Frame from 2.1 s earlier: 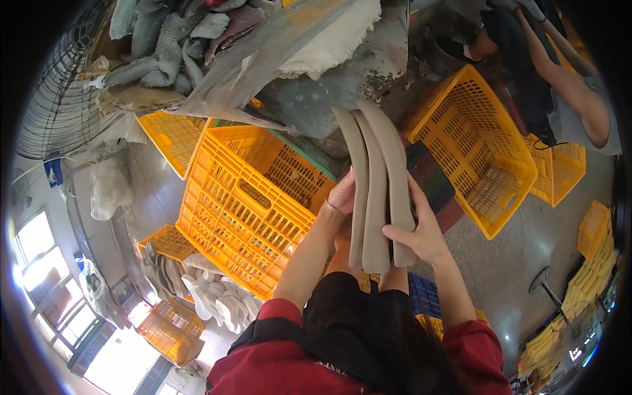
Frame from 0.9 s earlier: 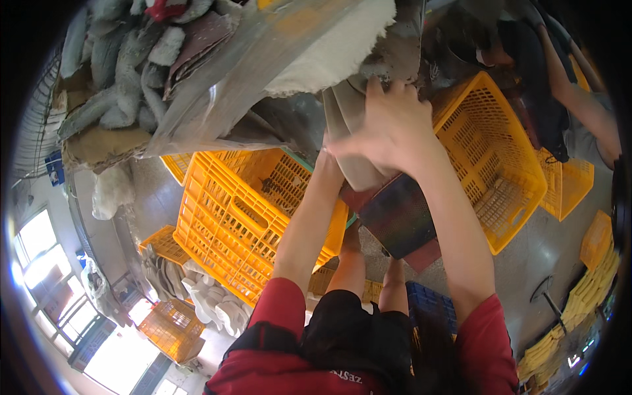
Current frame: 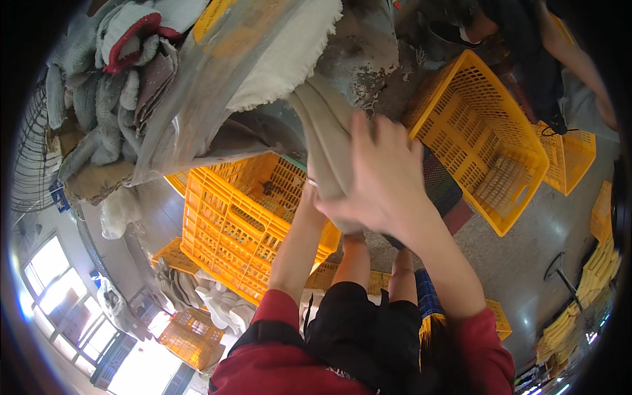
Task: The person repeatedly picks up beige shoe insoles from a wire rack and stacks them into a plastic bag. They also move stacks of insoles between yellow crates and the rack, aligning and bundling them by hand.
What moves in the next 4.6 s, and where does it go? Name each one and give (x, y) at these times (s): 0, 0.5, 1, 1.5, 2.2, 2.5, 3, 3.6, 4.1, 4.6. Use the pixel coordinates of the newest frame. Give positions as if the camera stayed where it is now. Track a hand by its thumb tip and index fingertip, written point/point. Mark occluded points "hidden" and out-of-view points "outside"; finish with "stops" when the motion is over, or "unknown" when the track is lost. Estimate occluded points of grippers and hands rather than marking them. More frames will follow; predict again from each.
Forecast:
stack of beige insoles: (331, 148) (352, 154) (362, 161) (380, 294) (342, 260) (323, 231) (330, 261) (326, 259) (341, 229) (338, 178)
single beige insole: hidden hidden hidden (404, 284) (362, 283) (412, 261) (376, 85) (372, 110) (365, 170) (360, 136)
left hand: (333, 113)/(360, 107) (342, 132)/(366, 126) (353, 143)/(385, 141) (360, 266)/(388, 250) (319, 235)/(328, 224) (307, 219)/(321, 212) (314, 245)/(325, 242) (309, 245)/(322, 240) (340, 205)/(354, 195) (332, 173)/(348, 162)
right hand: (324, 186)/(359, 106) (367, 232)/(394, 164) (374, 241)/(409, 173) (392, 337)/(414, 303) (367, 320)/(368, 286) (430, 301)/(389, 256) (362, 74)/(355, 77) (384, 107)/(378, 92) (366, 179)/(378, 167) (311, 108)/(327, 108)

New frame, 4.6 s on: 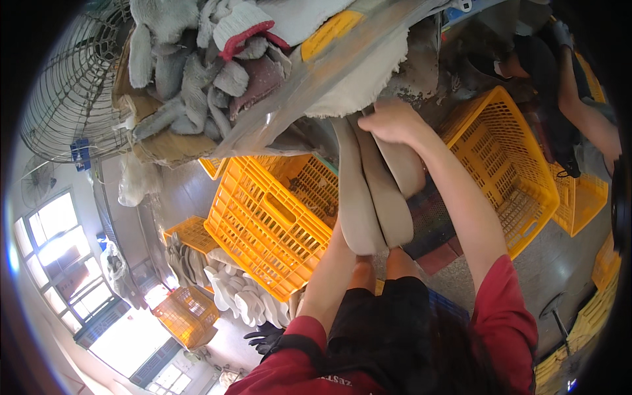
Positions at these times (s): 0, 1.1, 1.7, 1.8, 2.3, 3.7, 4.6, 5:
stack of beige insoles: (371, 186) (374, 196) (345, 255) (320, 276) (221, 335) (124, 252) (106, 239) (103, 257)
single beige insole: (397, 153) (391, 175) hidden hidden hidden hidden hidden hidden
clear plastic bag of insoles: (117, 272) (117, 272) (117, 272) (117, 272) (117, 272) (117, 272) (117, 272) (103, 270)
left hand: (366, 180)/(381, 173) (367, 177)/(383, 171) (327, 239)/(348, 227) (301, 262)/(315, 245) (232, 339)/(214, 340) (140, 253)/(145, 245) (110, 256)/(103, 264) (93, 266)/(94, 265)
right hand: (360, 122)/(372, 124) (388, 191)/(397, 170) (369, 278)/(369, 244) (346, 285)/(344, 251) (223, 342)/(230, 322) (124, 249)/(121, 241) (104, 235)/(103, 231) (98, 247)/(100, 246)

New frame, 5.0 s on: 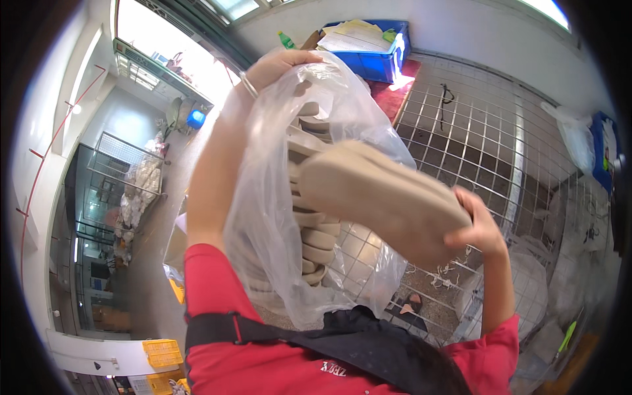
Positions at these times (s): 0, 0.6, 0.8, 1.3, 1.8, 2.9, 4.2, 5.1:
clear plastic bag of insoles: (301, 193) (298, 155) (294, 163) (294, 188) (299, 212) (285, 205) (290, 207) (291, 216)
left hand: (317, 56)/(328, 67) (383, 101)/(391, 101) (401, 116)/(404, 100) (430, 210)/(444, 183) (256, 264)/(252, 257) (341, 225)/(353, 192) (346, 223)/(360, 195) (346, 214)/(340, 224)
right hand: (450, 242)/(442, 206) (328, 155)/(323, 139) (314, 143)/(312, 125) (301, 140)/(298, 121) (378, 249)/(393, 227) (356, 209)/(349, 199) (335, 242)/(340, 216) (343, 237)/(338, 235)

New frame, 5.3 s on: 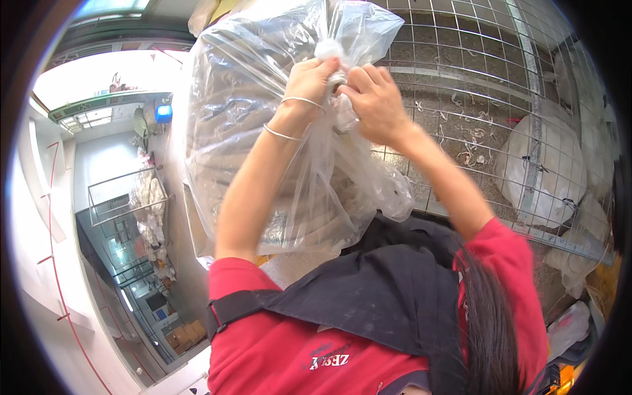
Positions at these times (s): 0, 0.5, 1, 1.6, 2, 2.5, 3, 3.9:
clear plastic bag of insoles: (291, 128) (199, 126) (238, 127) (256, 140) (262, 150) (267, 139) (223, 173) (379, 70)
left hand: (333, 58)/(343, 68) (92, 83)/(91, 83) (170, 50)/(173, 48) (242, 82)/(250, 68) (322, 90)/(322, 83) (313, 72)/(320, 70) (212, 258)/(223, 228) (437, 271)/(428, 209)
right hand: (350, 114)/(351, 103) (70, 142)/(82, 148) (251, 206)/(254, 201) (307, 112)/(309, 107) (331, 86)/(322, 81) (317, 99)/(322, 94) (229, 114)/(231, 100) unknown

